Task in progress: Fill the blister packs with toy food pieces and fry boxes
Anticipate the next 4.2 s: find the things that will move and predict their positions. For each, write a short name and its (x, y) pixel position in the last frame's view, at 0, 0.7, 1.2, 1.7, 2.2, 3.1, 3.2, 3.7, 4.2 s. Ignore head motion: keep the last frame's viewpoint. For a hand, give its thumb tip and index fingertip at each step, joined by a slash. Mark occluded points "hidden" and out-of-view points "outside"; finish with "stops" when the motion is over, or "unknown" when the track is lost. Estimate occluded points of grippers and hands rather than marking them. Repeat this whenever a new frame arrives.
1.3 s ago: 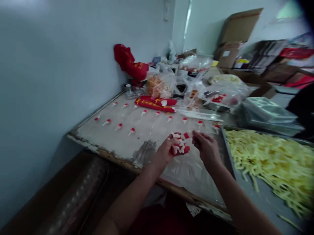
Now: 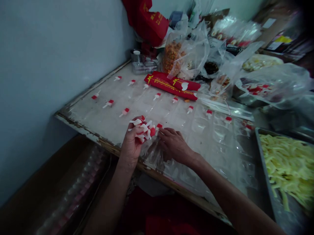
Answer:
bunch of red and white toy popsicles: (143, 129) (164, 127) (178, 134) (202, 137) (204, 140) (187, 135) (186, 137) (190, 141) (193, 145)
red and white toy popsicle: hidden (192, 129) (182, 137) stops
left hand: (144, 129)/(140, 119) (166, 125)/(163, 119) (181, 133)/(177, 123) (205, 135)/(201, 126) (205, 137)/(202, 129) (190, 133)/(187, 126) (190, 134)/(187, 127) (195, 142)/(191, 131) (197, 146)/(193, 135)
right hand: (160, 140)/(156, 138) (192, 128)/(192, 129) (194, 137)/(189, 137) (212, 137)/(206, 137) (216, 138)/(214, 138) (207, 146)/(210, 149) (206, 146)/(209, 150) (207, 152)/(205, 147) (206, 136)/(208, 133)

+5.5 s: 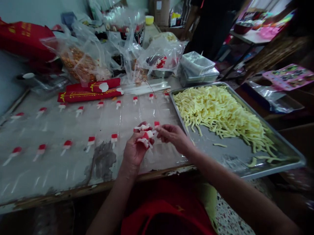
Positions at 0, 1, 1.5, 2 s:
bunch of red and white toy popsicles: (146, 135) (167, 132) (155, 89) hidden
left hand: (145, 134)/(145, 124) (171, 125)/(170, 122) (157, 81)/(157, 82) (159, 51)/(159, 49)
right hand: (157, 126)/(157, 131) (182, 126)/(179, 126) (189, 116)/(187, 115) (205, 115)/(201, 120)

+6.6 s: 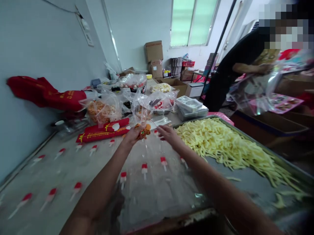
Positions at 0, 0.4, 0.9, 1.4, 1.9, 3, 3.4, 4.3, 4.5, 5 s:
handful of small orange toy pizzas: (145, 132) (140, 162) (142, 142) (143, 147) (131, 147) (130, 156) (120, 154) (99, 162) (102, 163) (107, 158)
small round toy pizza: hidden (151, 151) hidden hidden hidden (169, 135) stops
small round toy pizza: hidden hidden hidden hidden hidden hidden (139, 143) (123, 163) (123, 163) (139, 142)
left hand: (146, 126)/(145, 127) (143, 153)/(144, 155) (142, 136)/(144, 135) (145, 140)/(146, 139) (135, 142)/(138, 141) (133, 153)/(134, 152) (122, 151)/(125, 149) (105, 156)/(105, 156) (107, 157)/(107, 158) (113, 153)/(113, 153)
right hand: (155, 128)/(155, 130) (152, 150)/(153, 150) (169, 137)/(169, 139) (152, 141)/(154, 142) (153, 136)/(153, 135) (134, 150)/(136, 151) (138, 141)/(140, 140) (125, 147)/(123, 150) (123, 157)/(125, 156) (136, 140)/(138, 140)

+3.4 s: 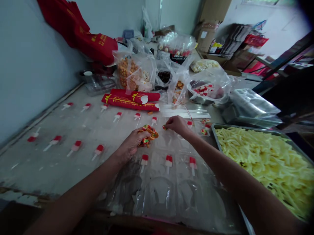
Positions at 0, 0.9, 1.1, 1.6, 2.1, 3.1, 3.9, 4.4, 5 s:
handful of small orange toy pizzas: (148, 135) (124, 135) (128, 138) (134, 135) (138, 133) (113, 133) (75, 141) (76, 138) (73, 125)
small round toy pizza: (165, 127) (147, 145) (147, 145) (168, 127) hidden hidden hidden (155, 128) (155, 128)
small round toy pizza: hidden hidden hidden hidden hidden (115, 122) (125, 121) stops
small round toy pizza: hidden hidden hidden hidden hidden hidden hidden (92, 130) (107, 130)
left hand: (152, 134)/(154, 131) (132, 131)/(131, 130) (135, 134)/(133, 133) (142, 132)/(141, 131) (144, 130)/(143, 129) (117, 129)/(117, 128) (82, 130)/(84, 129) (80, 127)/(82, 128) (86, 121)/(83, 125)
right hand: (166, 126)/(168, 125) (152, 127)/(148, 129) (148, 139)/(150, 137) (167, 125)/(168, 125) (146, 129)/(147, 128) (112, 120)/(113, 121) (99, 120)/(100, 119) (74, 131)/(84, 130) (76, 120)/(85, 120)

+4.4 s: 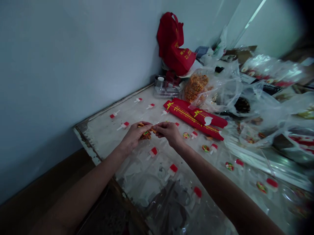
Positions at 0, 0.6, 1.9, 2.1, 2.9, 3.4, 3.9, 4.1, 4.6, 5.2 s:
handful of small orange toy pizzas: (146, 133) (146, 120) (147, 118) (146, 118) (130, 114) (123, 112) (122, 118) (108, 115) (87, 128) (82, 140)
small round toy pizza: (154, 129) (165, 135) stops
small round toy pizza: hidden (154, 118) (161, 111) (158, 112) hidden hidden hidden hidden hidden (156, 115)
small round toy pizza: hidden hidden hidden hidden hidden (129, 112) (130, 113) (134, 104) (131, 101) (131, 102)
left hand: (154, 125)/(151, 126) (157, 121)/(152, 122) (154, 119)/(151, 113) (150, 114)/(152, 113) (130, 108)/(134, 107) (123, 106)/(125, 104) (129, 109)/(126, 111) (112, 106)/(112, 108) (91, 118)/(91, 120) (86, 132)/(88, 133)
right hand: (152, 127)/(154, 128) (154, 118)/(156, 119) (161, 110)/(161, 111) (160, 112)/(160, 112) (146, 105)/(145, 106) (128, 114)/(128, 112) (129, 113)/(129, 111) (132, 103)/(134, 103) (133, 99)/(133, 99) (120, 133)/(120, 131)

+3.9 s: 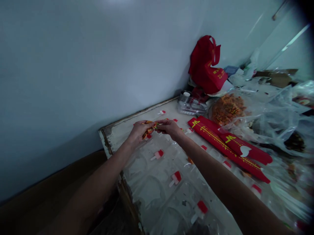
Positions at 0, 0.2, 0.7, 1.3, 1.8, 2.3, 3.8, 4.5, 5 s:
handful of small orange toy pizzas: (149, 129) (136, 124) (117, 135) (110, 147) (109, 145) (117, 147) (142, 161) (154, 164) (137, 172)
small round toy pizza: (156, 126) (159, 116) (155, 111) stops
small round toy pizza: hidden (145, 145) (145, 145) (143, 146) (128, 125) stops
small round toy pizza: hidden hidden hidden hidden hidden hidden hidden (161, 161) (163, 177)
left hand: (157, 122)/(154, 123) (142, 116)/(140, 118) (121, 126)/(121, 127) (116, 139)/(115, 140) (114, 137)/(112, 138) (119, 136)/(124, 136) (152, 164)/(149, 147) (168, 166)/(159, 155) (142, 168)/(145, 157)
right hand: (156, 126)/(155, 123) (158, 114)/(159, 115) (157, 111)/(157, 110) (143, 144)/(143, 143) (127, 123)/(130, 122) (138, 133)/(139, 133) (151, 157)/(153, 155) (166, 163)/(165, 160) (163, 177)/(164, 173)

